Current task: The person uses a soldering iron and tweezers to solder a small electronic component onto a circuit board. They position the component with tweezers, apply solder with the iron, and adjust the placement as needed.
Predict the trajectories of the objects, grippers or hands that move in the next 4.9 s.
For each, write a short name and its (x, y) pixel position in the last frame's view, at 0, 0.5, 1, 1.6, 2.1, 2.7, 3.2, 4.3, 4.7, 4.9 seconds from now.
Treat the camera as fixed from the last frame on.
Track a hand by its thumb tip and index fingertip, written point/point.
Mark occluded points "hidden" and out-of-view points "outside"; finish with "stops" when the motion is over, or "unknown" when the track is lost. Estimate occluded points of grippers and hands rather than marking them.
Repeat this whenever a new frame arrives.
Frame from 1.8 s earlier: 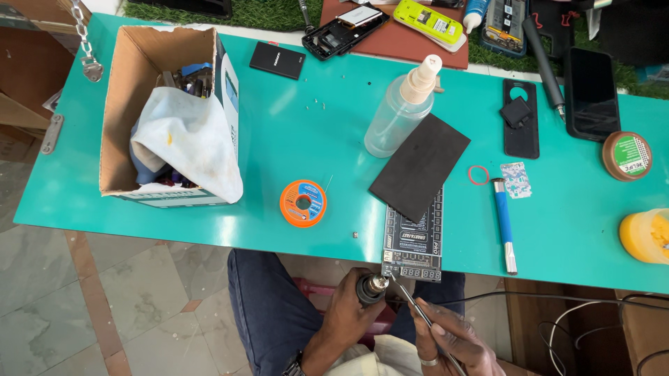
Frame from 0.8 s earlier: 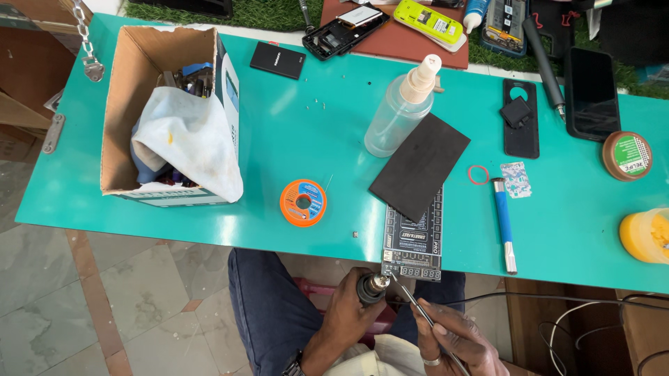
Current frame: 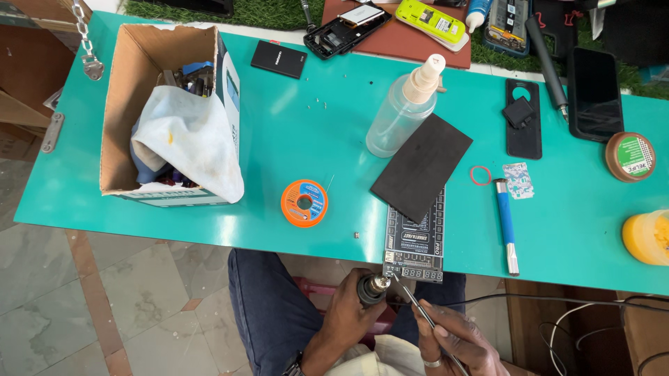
metal tweezers: (429, 322) (424, 321) (422, 322) (421, 323) (421, 322) (427, 322) (437, 320) (435, 322) (447, 318) (453, 276)
right hand: (421, 323)/(440, 321) (419, 320)/(438, 322) (417, 319)/(433, 320) (414, 320)/(430, 321) (414, 322)/(432, 320) (420, 323)/(436, 321) (433, 324)/(451, 319) (426, 320)/(445, 313) (435, 308)/(456, 304) (431, 276)/(454, 269)

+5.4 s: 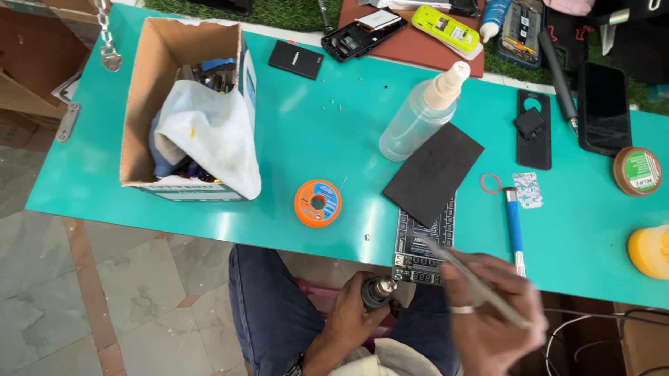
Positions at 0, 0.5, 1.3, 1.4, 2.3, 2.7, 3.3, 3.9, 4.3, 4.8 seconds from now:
black hot air soldering gun: (377, 292) (378, 293) (377, 293) (377, 293) (336, 333) (402, 343) (372, 311) (376, 291) (375, 294) (328, 335)
metal tweezers: (473, 280) (515, 300) (522, 307) (522, 308) (484, 365) (542, 359) (493, 347) (469, 333) (466, 329) (460, 298)
left hand: (386, 306)/(373, 279) (387, 306)/(373, 276) (386, 306)/(373, 278) (387, 306)/(373, 279) (368, 360)/(366, 323) outside/(387, 346) (392, 309)/(379, 301) (391, 297)/(381, 284) (389, 301)/(378, 286) (360, 322)/(347, 317)
right hand: (448, 266)/(477, 268) (498, 283)/(521, 297) (511, 291)/(532, 304) (510, 293)/(530, 306) (345, 349)/(348, 332) (360, 352)/(358, 334) (466, 356)/(463, 330) (474, 357)/(479, 323) (472, 352)/(478, 320) (432, 297)/(447, 292)

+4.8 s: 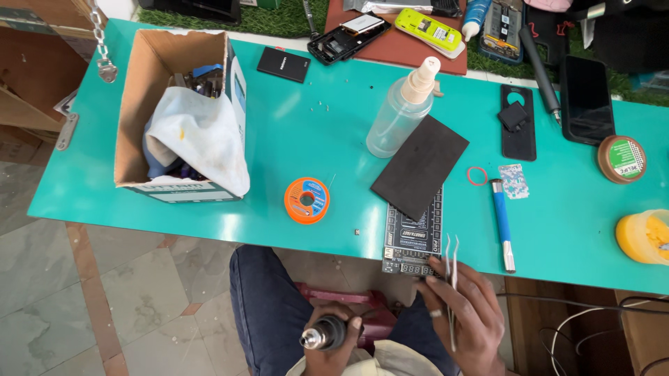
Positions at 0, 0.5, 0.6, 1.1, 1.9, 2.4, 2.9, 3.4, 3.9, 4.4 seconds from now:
black hot air soldering gun: (326, 333) (317, 324) (319, 324) (367, 303) (351, 301) (365, 300) (380, 292) stops
metal tweezers: (452, 288) (465, 294) (471, 299) (460, 288) (416, 320) (406, 327) (402, 332) (410, 322) (416, 321) (421, 324)
left hand: (358, 319)/(344, 315) (350, 315)/(335, 310) (353, 314)/(339, 310) (385, 306)/(374, 297) (384, 302)/(371, 296) (394, 303)/(382, 300) (401, 296)/(388, 291) (398, 293)/(387, 286) stops
right hand: (425, 289)/(438, 283) (429, 286)/(445, 279) (432, 288)/(449, 282) (427, 282)/(439, 273) (399, 322)/(406, 309) (394, 324)/(395, 305) (394, 330)/(392, 300) (399, 309)/(400, 298) (407, 307)/(408, 295) (411, 308)/(417, 294)

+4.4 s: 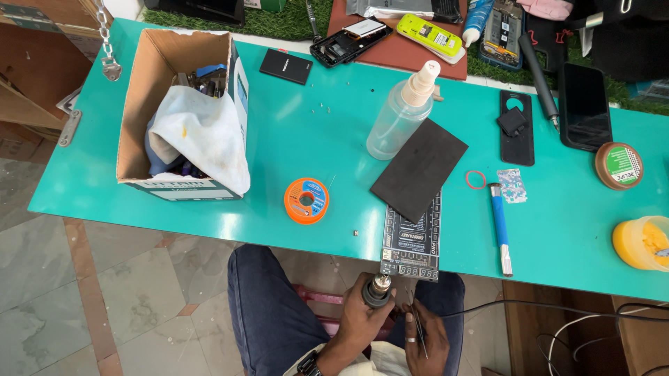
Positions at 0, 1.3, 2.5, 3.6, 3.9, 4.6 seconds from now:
metal tweezers: (418, 328) (418, 327) (455, 315) (451, 317) stops
right hand: (408, 312)/(415, 297) (407, 312)/(414, 297) (433, 307)/(446, 300) (423, 301)/(433, 291) stops

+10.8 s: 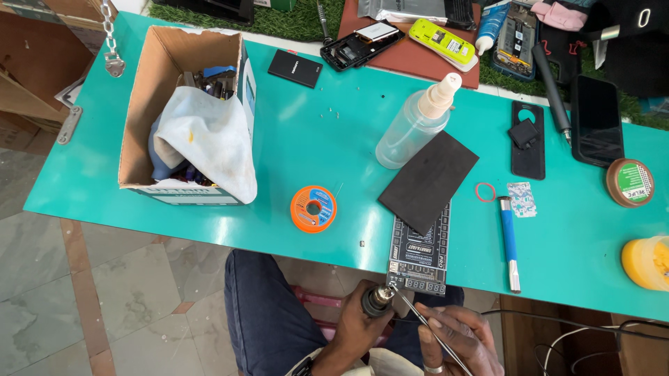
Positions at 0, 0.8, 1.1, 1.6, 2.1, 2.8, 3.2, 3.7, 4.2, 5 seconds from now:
metal tweezers: (433, 332) (432, 332) (434, 331) (433, 332) (436, 332) (429, 332) (431, 331) (502, 324) (498, 320) (481, 236)
right hand: (423, 323)/(433, 319) (423, 320)/(434, 317) (424, 321)/(434, 317) (425, 322)/(434, 317) (425, 319)/(433, 316) (422, 321)/(432, 317) (420, 322)/(430, 318) (481, 316)/(494, 311) (489, 318)/(502, 314) (444, 232)/(436, 225)

